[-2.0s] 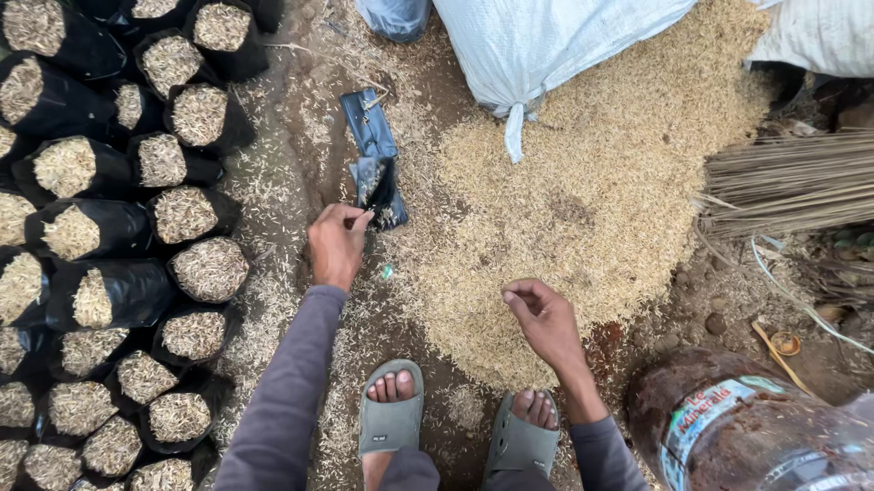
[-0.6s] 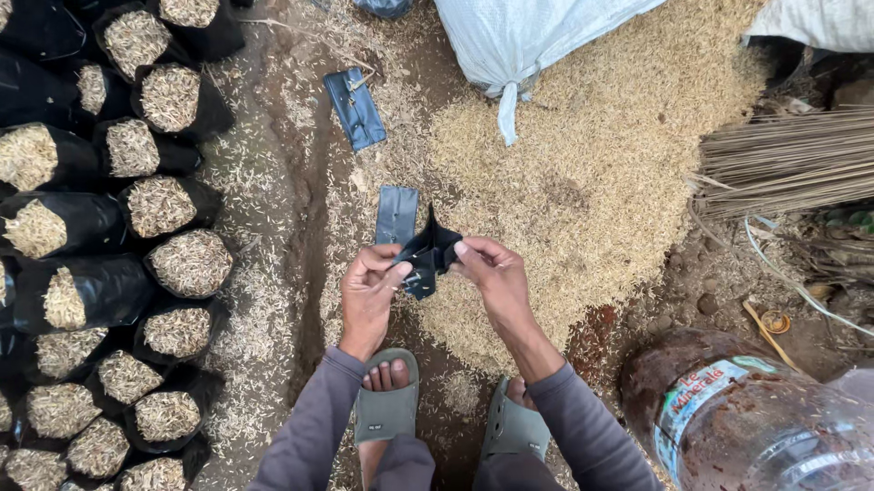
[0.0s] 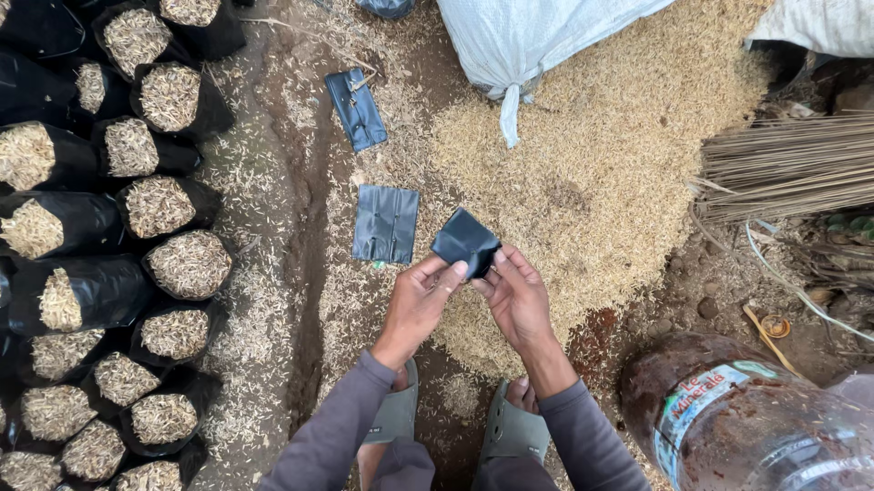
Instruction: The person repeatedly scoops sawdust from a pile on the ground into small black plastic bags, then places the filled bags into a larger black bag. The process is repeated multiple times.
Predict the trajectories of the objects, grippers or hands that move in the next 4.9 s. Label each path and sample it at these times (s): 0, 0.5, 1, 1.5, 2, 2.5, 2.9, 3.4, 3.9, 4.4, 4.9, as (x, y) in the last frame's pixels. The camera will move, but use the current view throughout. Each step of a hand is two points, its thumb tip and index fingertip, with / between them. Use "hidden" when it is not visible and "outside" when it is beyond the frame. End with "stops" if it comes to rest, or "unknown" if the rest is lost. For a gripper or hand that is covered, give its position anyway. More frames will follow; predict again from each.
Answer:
small black plastic bag: (466, 243) (475, 270) (495, 271) (488, 279) (495, 266) (499, 261) (486, 258) (500, 265) (452, 246) (460, 241) (469, 238)
left hand: (459, 264)/(464, 267) (473, 282)/(451, 291) (465, 291)/(451, 293) (480, 286)/(465, 271) (458, 277)/(459, 255) (472, 275)/(460, 250) (467, 276)/(455, 251) (482, 297)/(478, 279) (443, 263)/(436, 245) (447, 245)/(443, 241) (454, 242)/(449, 228)
right hand: (500, 253)/(490, 245) (481, 284)/(478, 273) (522, 270)/(514, 251) (508, 276)/(513, 270) (517, 275)/(529, 265) (485, 293)/(491, 282) (483, 295)/(484, 285) (495, 292)/(505, 279) (516, 167)/(539, 142) (556, 212)/(570, 184) (497, 264)/(514, 217)

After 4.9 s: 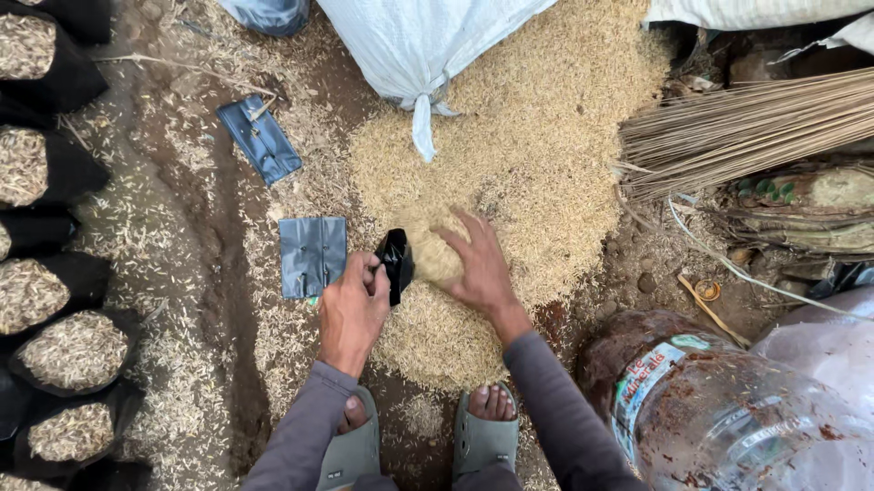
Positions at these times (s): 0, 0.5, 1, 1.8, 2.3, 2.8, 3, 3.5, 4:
small black plastic bag: (395, 263) (413, 247) (394, 257) (426, 254) (425, 256) (417, 263) (413, 266) (402, 261) (403, 269)
left hand: (380, 271)/(372, 256) (401, 269)/(401, 245) (408, 270)/(403, 254) (419, 292)/(415, 277) (416, 296)/(409, 274) (398, 281)/(388, 264) (399, 280)/(388, 264) (411, 303)/(405, 289) (381, 312)/(387, 291)
right hand: (433, 281)/(442, 230) (453, 286)/(447, 254) (439, 286)/(461, 265) (450, 263)/(447, 259) (451, 275)/(437, 259) (452, 271)/(450, 248) (436, 326)/(464, 255) (457, 290)/(456, 249) (410, 301)/(391, 259)

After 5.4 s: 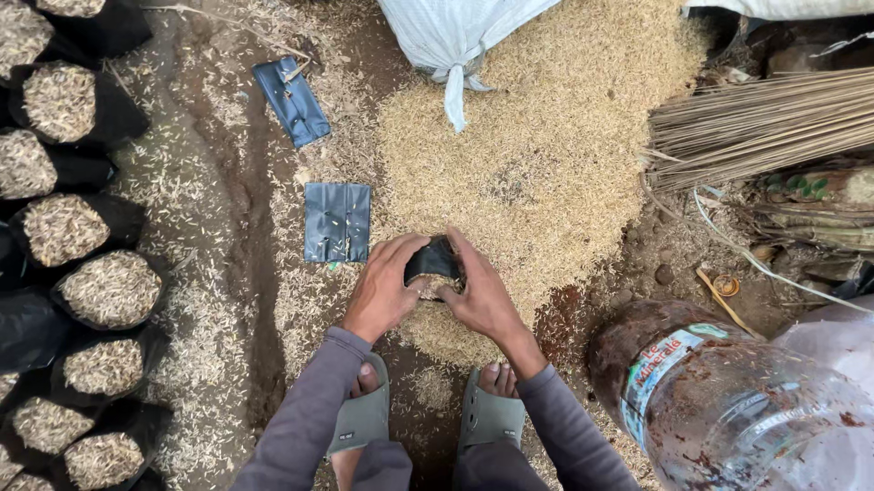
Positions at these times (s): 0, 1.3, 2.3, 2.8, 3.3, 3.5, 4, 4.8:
small black plastic bag: (433, 269) (419, 244) (357, 252) outside outside outside outside hidden
small black plastic bag: (322, 221) (322, 221) (322, 221) (322, 221) (322, 221) (322, 221) (322, 221) (373, 253)
left hand: (424, 283)/(420, 239) (409, 275)/(400, 277) (312, 286)/(293, 244) outside outside outside (329, 263)/(321, 224) (384, 293)/(369, 294)
right hand: (440, 289)/(444, 236) (416, 260)/(419, 207) (401, 257)/(392, 215) unknown

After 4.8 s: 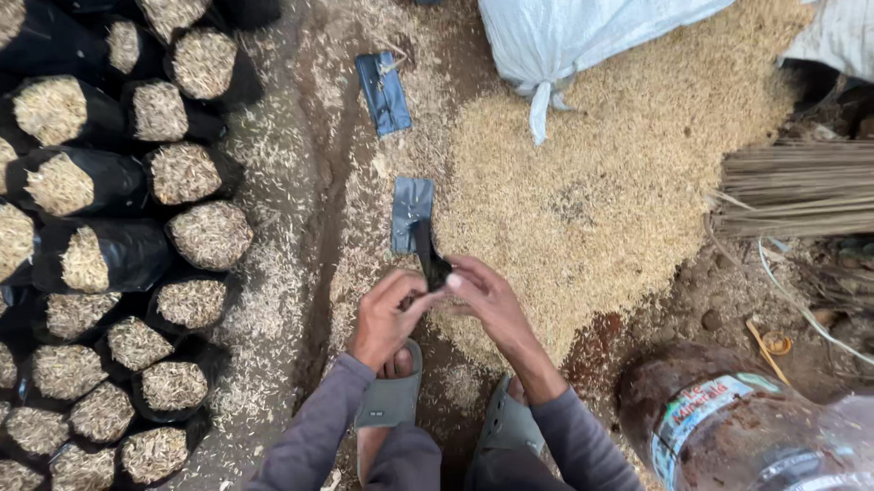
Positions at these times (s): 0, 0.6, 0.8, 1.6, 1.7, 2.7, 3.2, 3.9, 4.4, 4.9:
small black plastic bag: (430, 256) (382, 257) (419, 268) (477, 290) (478, 289) (488, 288) (490, 270) (493, 309) (506, 251) (497, 256)
small black plastic bag: (426, 248) (425, 251) (407, 252) stops
left hand: (431, 296)/(417, 294) (360, 273)/(346, 285) (400, 277)/(388, 287) (470, 291)/(464, 293) (467, 292)/(461, 296) (481, 302)/(469, 268) (456, 288)/(450, 256) (471, 298)/(479, 284) (479, 259)/(479, 241) (467, 260)/(469, 248)
right hand: (457, 284)/(450, 270) (446, 265)/(459, 238) (457, 288)/(442, 278) (475, 305)/(491, 317) (479, 306)/(497, 318) (514, 287)/(512, 283) (532, 281)/(533, 279) (594, 275)/(594, 253) (631, 214)/(628, 198) (604, 131)/(621, 130)

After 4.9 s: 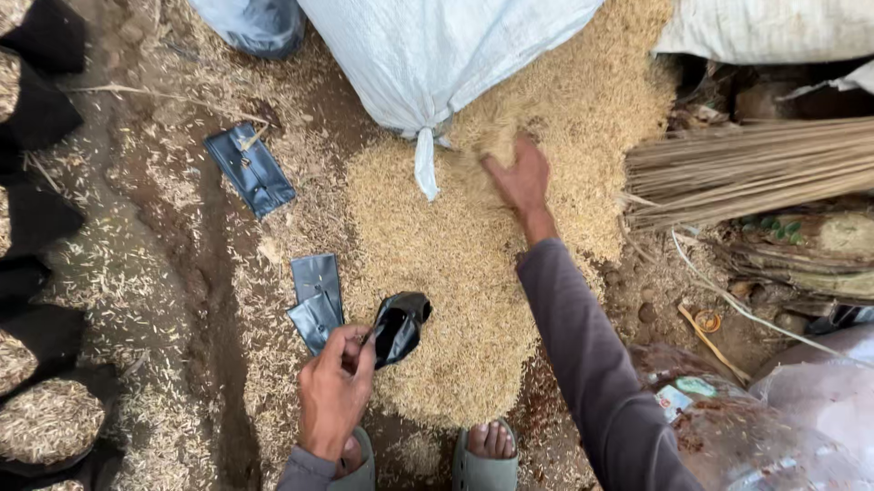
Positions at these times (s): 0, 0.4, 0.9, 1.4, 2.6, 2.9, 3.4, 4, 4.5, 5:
small black plastic bag: (399, 327) (365, 320) (387, 300) (400, 319) (418, 335) (416, 336) (418, 329) (420, 333) (427, 349) (431, 355)
left hand: (363, 347)/(362, 331) (343, 348)/(334, 323) (381, 319)/(377, 306) (395, 360)/(397, 324) (398, 365)/(394, 337) (397, 366)/(392, 336) (422, 359)/(409, 339) (411, 378)/(424, 352) (405, 364)/(421, 348) (402, 372)/(407, 354)
right hand: (483, 161)/(501, 153) (457, 233)/(462, 193) (452, 332)/(472, 285) (427, 366)/(423, 337) (433, 352)/(426, 320) (418, 343)/(419, 327) (445, 373)/(463, 322) (430, 352)/(422, 306) (430, 358)/(428, 351) (440, 368)/(436, 351)

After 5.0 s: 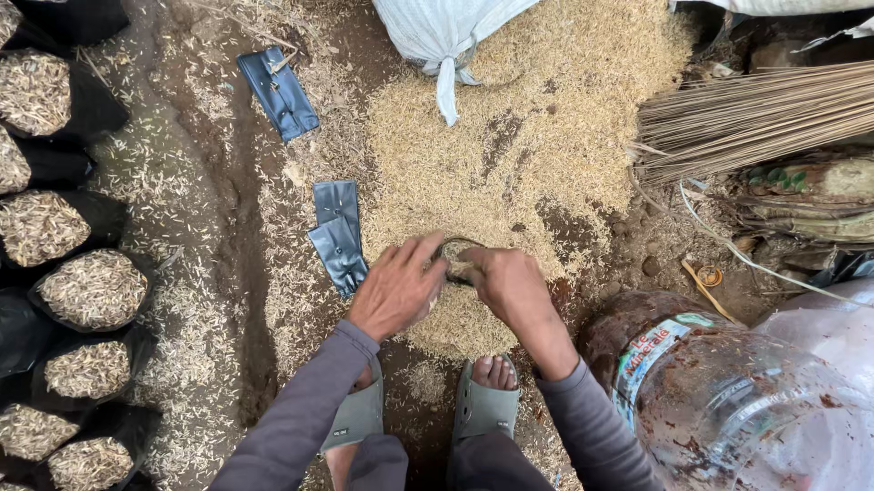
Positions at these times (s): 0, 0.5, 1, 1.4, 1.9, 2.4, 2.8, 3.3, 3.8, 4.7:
small black plastic bag: (459, 259) (469, 257) (465, 257) (482, 254) (472, 245) (464, 247) (464, 243) (463, 260) (448, 244) outside
left hand: (431, 274)/(436, 259) (452, 283)/(430, 291) (450, 281)/(439, 298) (469, 276)/(463, 259) (438, 282)/(459, 267) (440, 276)/(442, 263) (441, 266)/(429, 232) (460, 274)/(444, 229) (441, 254)/(421, 218) outside
right hand: (467, 269)/(464, 256) (469, 274)/(486, 251) (475, 265)/(468, 235) (497, 263)/(509, 232) (503, 285)/(505, 255) (466, 250)/(486, 213) (464, 253)/(473, 226) (461, 277)/(467, 233) (467, 258)/(474, 243) (405, 287)/(395, 265)

